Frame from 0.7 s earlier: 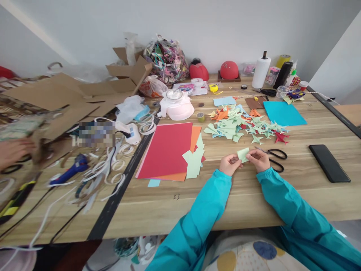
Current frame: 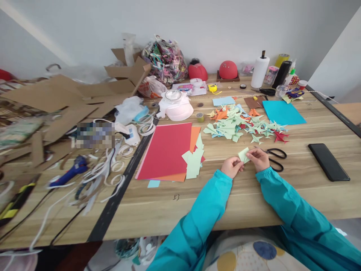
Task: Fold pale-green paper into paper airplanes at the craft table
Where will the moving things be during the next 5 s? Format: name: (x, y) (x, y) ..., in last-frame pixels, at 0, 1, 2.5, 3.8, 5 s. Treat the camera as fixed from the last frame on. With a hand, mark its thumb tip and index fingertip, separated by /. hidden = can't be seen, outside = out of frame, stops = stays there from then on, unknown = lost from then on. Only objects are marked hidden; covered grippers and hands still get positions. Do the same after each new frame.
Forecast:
right hand: (246, 155)/(248, 154) (247, 154)/(251, 151) (245, 155)/(248, 152) (243, 158)/(246, 154) (243, 157)/(246, 165)

